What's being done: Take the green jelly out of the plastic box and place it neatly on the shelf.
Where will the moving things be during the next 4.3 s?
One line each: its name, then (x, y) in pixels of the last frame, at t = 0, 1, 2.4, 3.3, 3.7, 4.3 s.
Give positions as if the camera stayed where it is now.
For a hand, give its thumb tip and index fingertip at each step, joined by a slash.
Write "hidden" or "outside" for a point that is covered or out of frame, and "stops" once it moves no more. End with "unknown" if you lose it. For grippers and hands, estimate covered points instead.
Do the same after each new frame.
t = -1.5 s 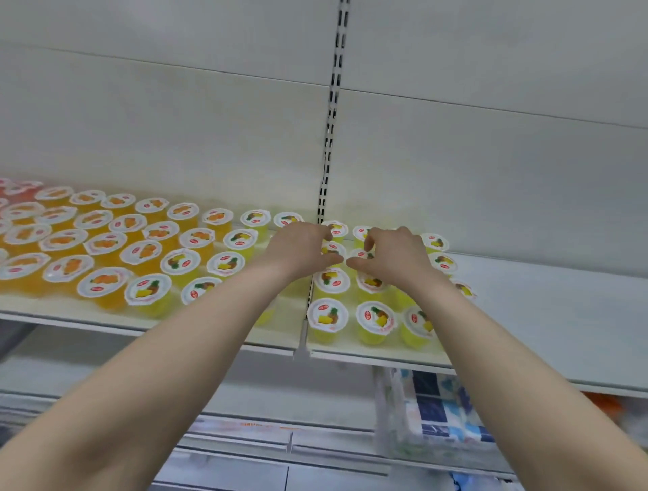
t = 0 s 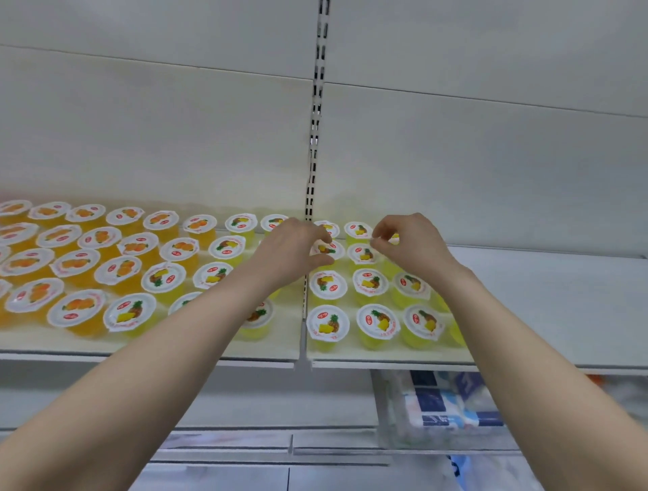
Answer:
left hand: (334, 255)/(330, 237) (340, 282)/(336, 270) (292, 341)/(283, 284) (205, 338)/(196, 307) (196, 285)/(191, 263) (224, 270)/(214, 254)
right hand: (372, 240)/(374, 239) (369, 283)/(377, 276) (346, 329)/(359, 293) (246, 333)/(262, 312) (263, 276)/(281, 265) (251, 269)/(276, 260)

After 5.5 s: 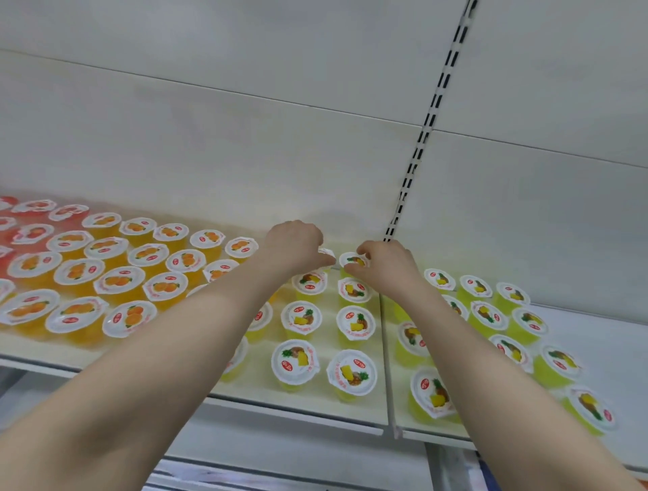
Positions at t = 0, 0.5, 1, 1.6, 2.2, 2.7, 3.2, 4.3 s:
left hand: (336, 257)/(317, 243) (327, 253)/(322, 237) (247, 247)/(253, 233) (247, 245)/(255, 233) (228, 274)/(236, 256) (229, 273)/(237, 260) (227, 272)/(231, 265) (237, 271)/(239, 253)
right hand: (348, 261)/(359, 251) (349, 262)/(360, 255) (281, 255)/(295, 241) (268, 251)/(285, 245) (243, 278)/(258, 263) (251, 278)/(267, 271) (256, 288)/(265, 275) (253, 278)/(270, 269)

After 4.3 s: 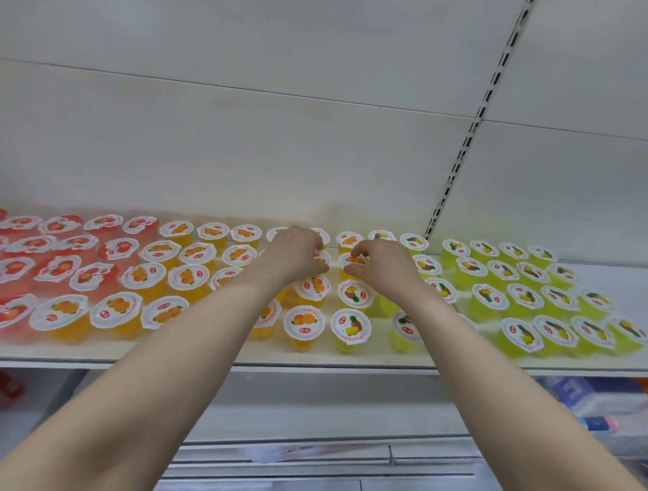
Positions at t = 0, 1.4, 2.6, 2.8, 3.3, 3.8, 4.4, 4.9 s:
left hand: (328, 261)/(321, 245) (313, 342)/(316, 303) (214, 337)/(207, 304) (212, 338)/(206, 309) (217, 286)/(215, 268) (236, 286)/(232, 269) (237, 233)/(239, 219) (250, 233)/(249, 223)
right hand: (345, 265)/(352, 256) (352, 348)/(363, 322) (249, 329)/(262, 306) (254, 341)/(264, 314) (264, 282)/(278, 272) (253, 286)/(271, 276) (278, 234)/(285, 227) (266, 235)/(280, 226)

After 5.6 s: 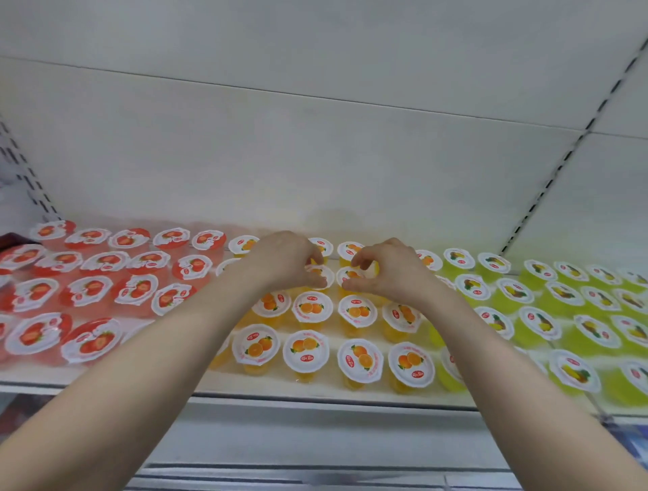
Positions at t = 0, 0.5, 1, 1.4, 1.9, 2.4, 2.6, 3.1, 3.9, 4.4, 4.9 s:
left hand: (328, 277)/(322, 257) (331, 277)/(323, 258) (248, 244)/(245, 233) (247, 248)/(250, 236) (243, 248)/(246, 235) (245, 270)/(249, 251) (243, 270)/(249, 252) (229, 274)/(236, 255) (225, 302)/(233, 287) (208, 367)/(211, 325) (208, 365)/(209, 329)
right hand: (342, 280)/(351, 262) (344, 277)/(354, 266) (296, 245)/(301, 232) (269, 247)/(281, 238) (269, 244)/(281, 236) (254, 271)/(273, 258) (253, 273)/(275, 260) (266, 273)/(274, 248) (262, 302)/(265, 291) (239, 371)/(264, 342) (253, 365)/(267, 341)

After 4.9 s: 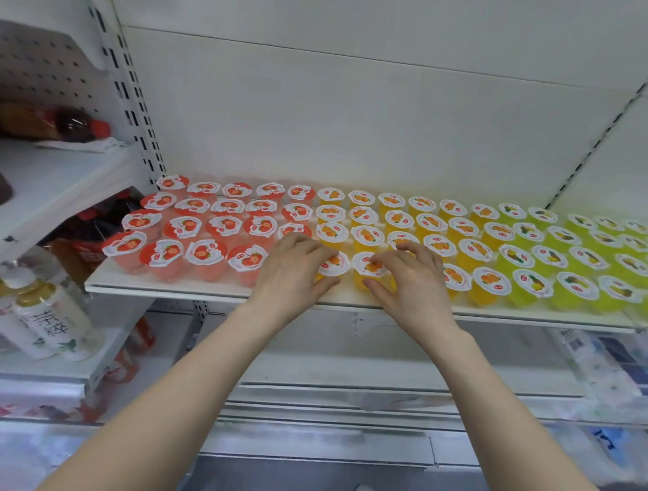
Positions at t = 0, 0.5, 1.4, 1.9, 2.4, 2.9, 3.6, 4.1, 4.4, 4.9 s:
red jelly cup: (294, 233) (294, 233) (293, 234) (293, 227) (262, 225) (259, 226) (291, 234) stops
left hand: (336, 279)/(330, 255) (258, 285)/(249, 245) (248, 276)/(245, 260) (236, 286)/(225, 236) (207, 271)/(205, 252) (180, 273)/(174, 230) (145, 282)/(143, 231) (128, 259)/(131, 241) (112, 230)/(129, 214) (142, 212)/(144, 226)
right hand: (369, 279)/(375, 264) (297, 282)/(304, 251) (290, 229)/(295, 217) (270, 229)/(280, 218) (258, 233)/(265, 222) (248, 234)/(260, 224) (195, 269)/(213, 251) (218, 220)/(225, 221) (191, 227)/(191, 216) (179, 233)/(185, 221)

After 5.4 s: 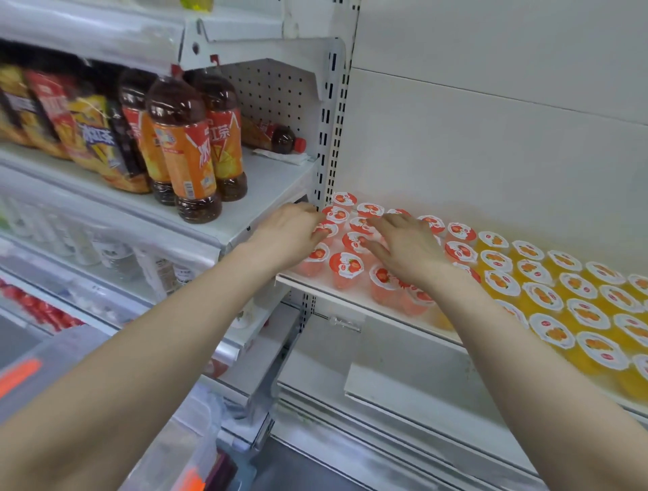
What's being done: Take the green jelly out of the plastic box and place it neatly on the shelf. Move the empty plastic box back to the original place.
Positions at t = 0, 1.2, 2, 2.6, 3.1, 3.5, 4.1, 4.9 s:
clear plastic box with orange latches: (91, 425) (73, 463) outside hidden hidden hidden hidden hidden
left hand: (326, 230)/(321, 220) outside outside unknown
right hand: (368, 237)/(371, 216) (147, 397)/(141, 357) outside outside unknown

